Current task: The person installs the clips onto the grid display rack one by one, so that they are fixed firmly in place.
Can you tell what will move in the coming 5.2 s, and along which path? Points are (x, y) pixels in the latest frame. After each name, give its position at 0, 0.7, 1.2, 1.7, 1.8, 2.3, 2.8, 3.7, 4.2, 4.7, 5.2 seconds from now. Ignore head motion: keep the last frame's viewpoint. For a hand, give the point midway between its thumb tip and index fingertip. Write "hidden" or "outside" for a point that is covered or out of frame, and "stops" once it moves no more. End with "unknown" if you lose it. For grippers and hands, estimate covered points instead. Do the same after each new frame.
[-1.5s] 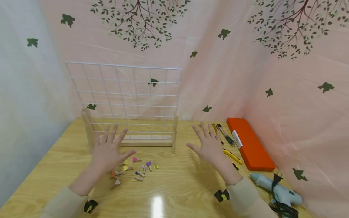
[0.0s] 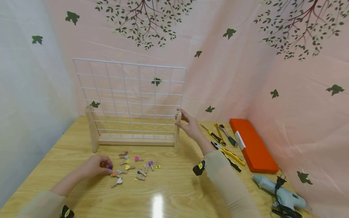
navy heart wooden clip: (111, 168) (109, 150) (87, 111) (82, 104) (83, 104) stops
orange heart wooden clip: (115, 174) (115, 174) (115, 174) (115, 174) (115, 174) (115, 174) (115, 174) (120, 170) (121, 166) (114, 140) (84, 104)
left hand: (114, 169) (108, 149) (82, 109) (77, 100) (78, 101) (82, 100) (89, 117) (121, 172) (120, 164) (113, 138) (81, 103)

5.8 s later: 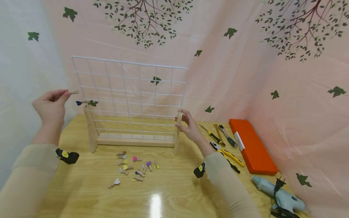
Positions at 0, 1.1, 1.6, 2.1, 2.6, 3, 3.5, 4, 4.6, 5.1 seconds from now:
white heart wooden clip: (115, 183) (115, 183) (115, 183) (116, 181) (116, 178) (120, 157) (89, 106) (66, 81) (77, 80) (76, 80)
left hand: (69, 90) (81, 99) (119, 149) (122, 180) (119, 182) (118, 159) (87, 104) (57, 78) (70, 77) (86, 93)

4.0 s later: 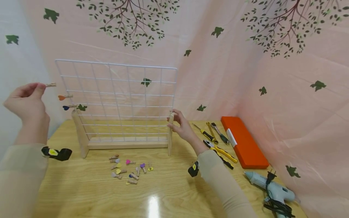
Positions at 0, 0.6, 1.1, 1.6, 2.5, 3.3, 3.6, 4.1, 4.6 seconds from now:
white heart wooden clip: (49, 85) (61, 84) stops
orange heart wooden clip: (114, 157) (114, 157) (114, 157) (114, 157) (115, 156) (105, 132) (81, 102) (51, 69) (55, 70)
left hand: (40, 82) (54, 81) (72, 97) (113, 144) (119, 156) (105, 129) (77, 98) (42, 65) (47, 64)

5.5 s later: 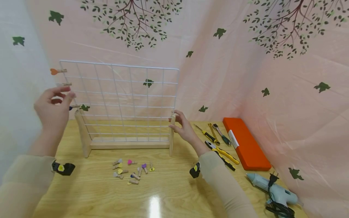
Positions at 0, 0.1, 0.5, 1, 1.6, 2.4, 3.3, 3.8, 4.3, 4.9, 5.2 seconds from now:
pale gray heart wooden clip: (118, 162) (118, 162) (118, 162) (118, 162) (118, 161) (91, 101) (68, 58) stops
left hand: (72, 89) (82, 100) (110, 143) (121, 160) (121, 161) (91, 97) (67, 51) (70, 55) (117, 127) (124, 165) (125, 165)

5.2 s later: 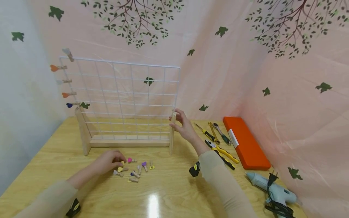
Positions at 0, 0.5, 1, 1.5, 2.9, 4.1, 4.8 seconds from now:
yellow heart wooden clip: (122, 162) (119, 160) (114, 138) (91, 85) (88, 56) stops
left hand: (125, 163) (122, 160) (118, 134) (91, 79) (86, 47) (124, 165) (122, 165)

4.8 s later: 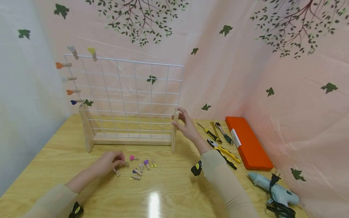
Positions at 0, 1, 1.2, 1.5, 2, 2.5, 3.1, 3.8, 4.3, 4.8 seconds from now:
yellow heart wooden clip: (124, 163) (111, 91) (106, 66) (106, 52) (109, 57) stops
pale gray heart wooden clip: (117, 172) (117, 172) (117, 172) (117, 172) (117, 172) (117, 172) (117, 172) (116, 172) (117, 167) (118, 151)
left hand: (125, 163) (112, 86) (105, 58) (105, 44) (110, 50) (109, 62) (120, 146) (118, 170) (118, 166) (122, 150)

